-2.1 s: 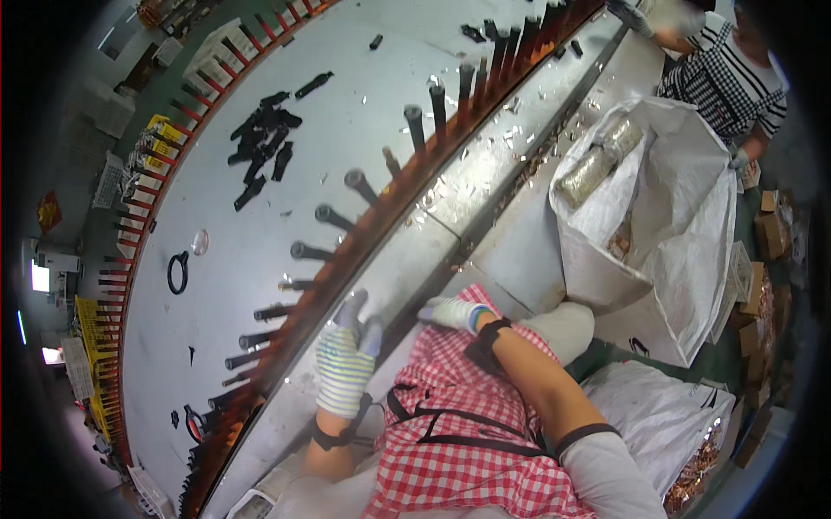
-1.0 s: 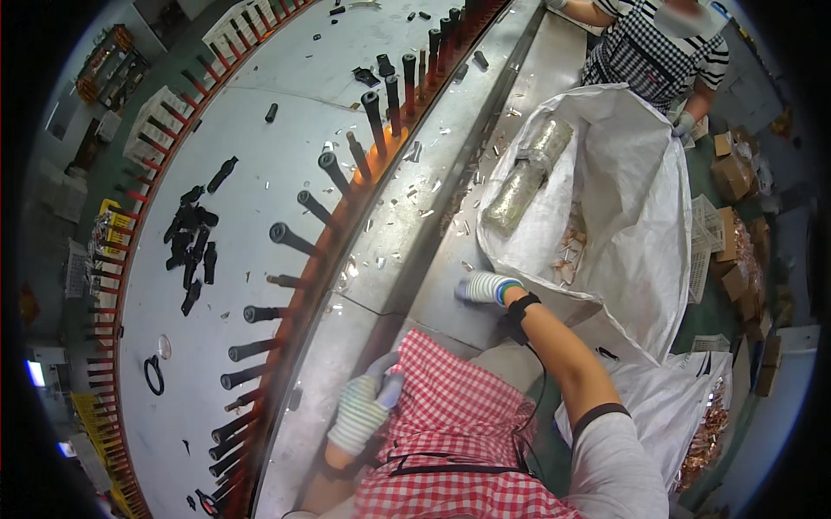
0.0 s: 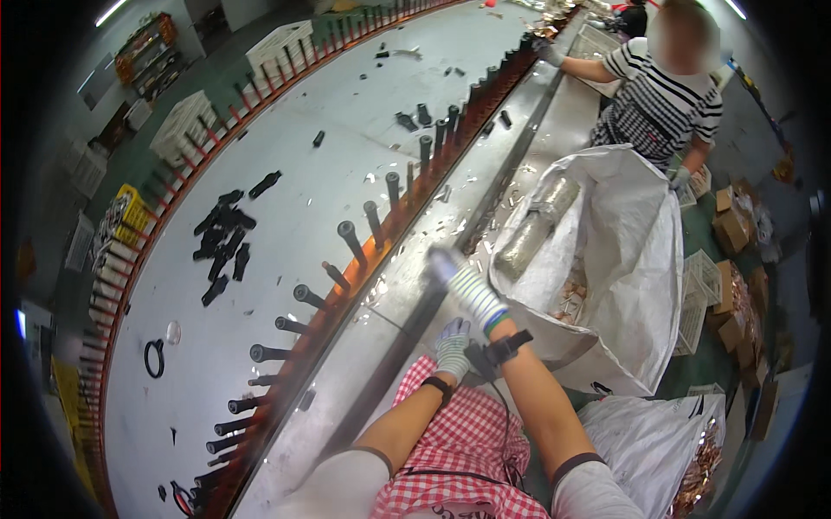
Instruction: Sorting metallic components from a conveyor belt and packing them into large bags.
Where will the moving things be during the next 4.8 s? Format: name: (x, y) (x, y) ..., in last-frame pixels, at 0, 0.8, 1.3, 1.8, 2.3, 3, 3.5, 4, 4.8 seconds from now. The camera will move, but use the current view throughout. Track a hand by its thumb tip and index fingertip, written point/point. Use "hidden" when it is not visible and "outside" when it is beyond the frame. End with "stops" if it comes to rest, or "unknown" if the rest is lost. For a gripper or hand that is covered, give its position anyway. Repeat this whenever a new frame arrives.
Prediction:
left hand: (471, 341)/(468, 325) (472, 326)/(470, 309) (466, 334)/(464, 310) (457, 333)/(459, 309) (452, 333)/(457, 307) (458, 331)/(461, 306) (462, 331)/(464, 308) (457, 329)/(460, 305) (454, 329)/(454, 307)
right hand: (435, 256)/(429, 254) (413, 258)/(404, 261) (487, 318)/(482, 308) (547, 325)/(555, 308) (493, 355)/(492, 341) (486, 355)/(493, 340) (479, 361)/(491, 342) (479, 356)/(485, 345) (474, 357)/(479, 349)

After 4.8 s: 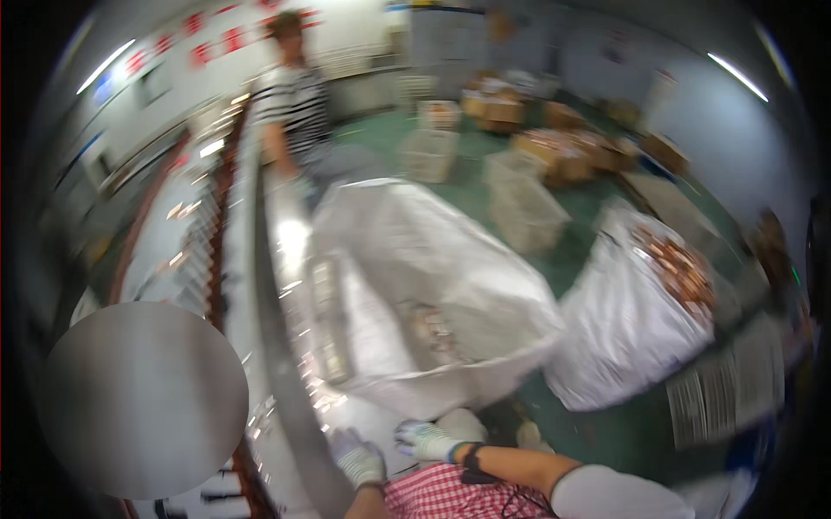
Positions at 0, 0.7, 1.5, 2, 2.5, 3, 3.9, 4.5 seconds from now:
large white woven bag: (428, 296) (428, 296) (428, 296) (428, 296) (428, 296) (428, 296) (413, 294) (416, 309)
curved toothed copper plate: (173, 262) (173, 262) (216, 352) (232, 335) (204, 308) hidden hidden hidden
curved toothed copper plate: (184, 210) (184, 210) (184, 210) (235, 291) (191, 232) hidden hidden hidden
curved toothed copper plate: hidden (151, 261) (151, 261) (151, 261) (126, 309) hidden hidden hidden
left hand: (368, 445)/(349, 432) (377, 441)/(358, 428) (376, 439)/(366, 430) (381, 441)/(363, 428) (375, 443)/(356, 428) (378, 441)/(359, 425) (371, 441)/(353, 426) (464, 416)/(467, 396)
right hand: (400, 450)/(398, 439) (241, 423)/(229, 403) (220, 384)/(208, 374) (213, 352)/(198, 365) (221, 301)/(201, 300) (401, 302)/(395, 308) (419, 409)/(417, 385) (472, 382)/(465, 386)

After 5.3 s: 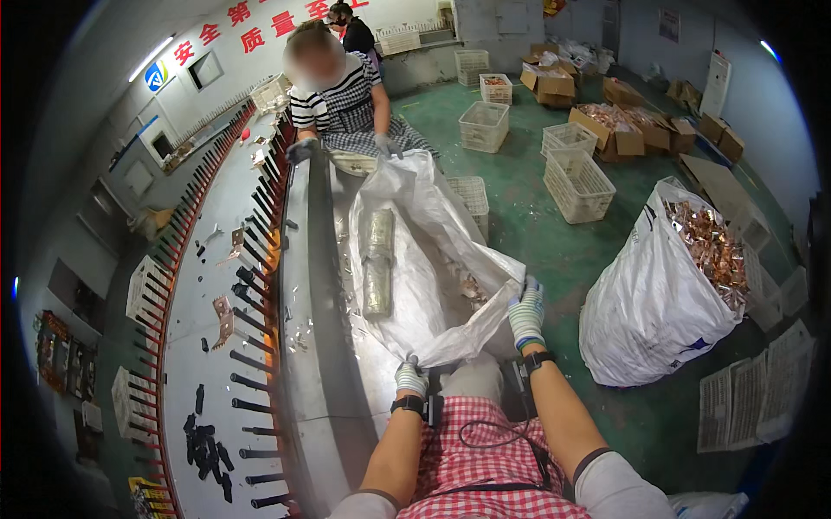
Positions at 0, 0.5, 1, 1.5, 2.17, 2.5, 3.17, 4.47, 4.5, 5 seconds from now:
large white woven bag: (432, 263) (447, 262) (438, 263) (439, 262) (429, 277) (426, 281) (426, 283) (433, 277) stops
curved toothed copper plate: (223, 319) (223, 319) (223, 319) (223, 319) outside outside outside (222, 469) (218, 479) (430, 284)
curved toothed copper plate: (236, 243) (236, 243) (236, 243) (236, 243) (236, 243) (236, 243) (238, 512) (219, 439) (217, 449) (435, 286)
left hand: (420, 356)/(415, 356) (415, 354)/(415, 353) (411, 364)/(409, 364) (279, 451)/(262, 460) outside (282, 495)/(259, 490) (265, 503)/(254, 484) (245, 429)/(227, 428) (246, 428)/(228, 425) (417, 326)/(400, 311)
right hand: (524, 294)/(536, 282) (534, 284)/(541, 272) (530, 278)/(522, 282) (542, 277)/(536, 276) (474, 339)/(466, 344) (469, 341)/(467, 342) (474, 339)/(469, 343) (482, 355)/(482, 367) (481, 355)/(482, 367) (478, 354)/(470, 372)

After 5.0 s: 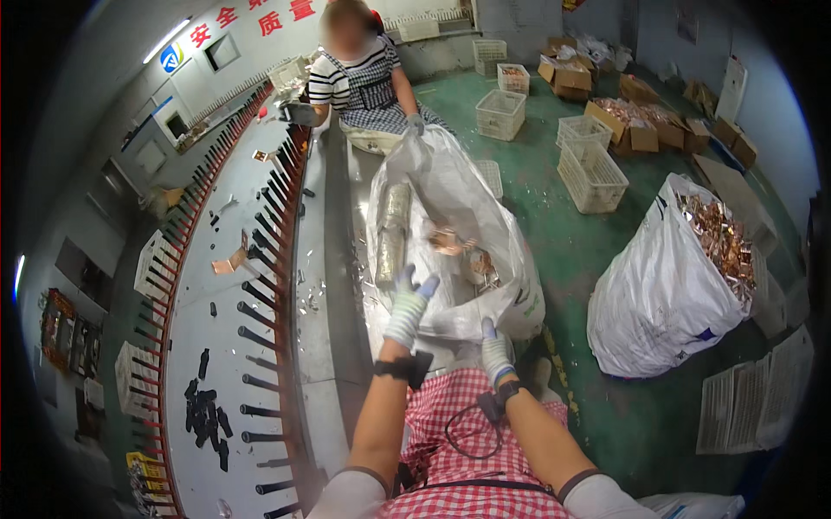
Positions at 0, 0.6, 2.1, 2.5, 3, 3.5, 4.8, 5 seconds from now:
large white woven bag: (454, 240) (444, 240) (445, 241) (447, 243) (445, 245) (444, 245) (443, 250) (441, 251)
curved toothed copper plate: (266, 156) (266, 156) (266, 156) (266, 156) (266, 156) (233, 367) (272, 327) (258, 343)
curved toothed copper plate: hidden hidden hidden hidden (205, 240) (205, 240) (205, 240) (218, 352)
left hand: (435, 282)/(418, 268) (311, 316)/(280, 313) (411, 323)/(407, 303) (326, 326)/(326, 330) (256, 347)/(243, 339) (245, 371)/(242, 364) (283, 341)/(279, 332) (272, 336)/(275, 333)
right hand: (493, 316)/(484, 337) (499, 317)/(490, 320) (496, 319)/(485, 333) stops

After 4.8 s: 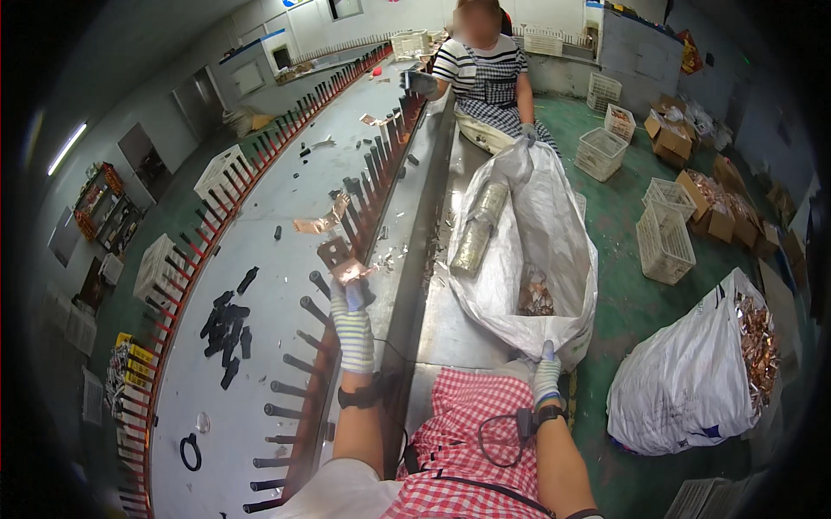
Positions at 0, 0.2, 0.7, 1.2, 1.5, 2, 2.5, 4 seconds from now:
curved toothed copper plate: (343, 261) (317, 273) (294, 292) (529, 244) hidden hidden hidden hidden
curved toothed copper plate: (323, 219) (305, 246) (276, 287) (517, 236) hidden hidden hidden hidden
curved toothed copper plate: (374, 121) (374, 121) (374, 121) (374, 121) (374, 121) (374, 121) (294, 267) (363, 296)
left hand: (351, 278)/(348, 269) (338, 270)/(340, 269) (307, 302)/(304, 292) (489, 297)/(472, 270) (460, 321)/(448, 303) (358, 269)/(344, 259) (331, 266)/(298, 259) (398, 305)/(385, 285)

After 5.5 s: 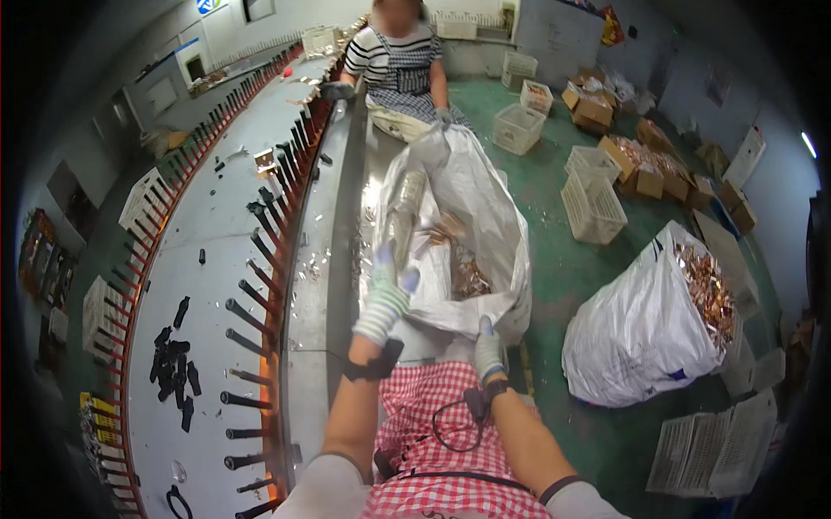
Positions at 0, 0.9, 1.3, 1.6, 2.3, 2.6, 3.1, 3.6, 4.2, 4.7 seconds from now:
curved toothed copper plate: (265, 160) (234, 235) (216, 283) (199, 313) (210, 337) (228, 345) (268, 316) (240, 303) (453, 254) hidden
curved toothed copper plate: hidden (233, 148) (233, 148) (233, 148) (233, 148) (233, 148) (233, 148) (218, 329) (444, 247) hidden
left hand: (387, 283)/(371, 259) (267, 237)/(236, 241) (242, 278)/(222, 280) (226, 309)/(208, 309) (245, 322)/(223, 304) (249, 322)/(249, 301) (265, 309)/(274, 292) (225, 321)/(234, 302) (431, 286)/(416, 263) (367, 306)/(358, 288)

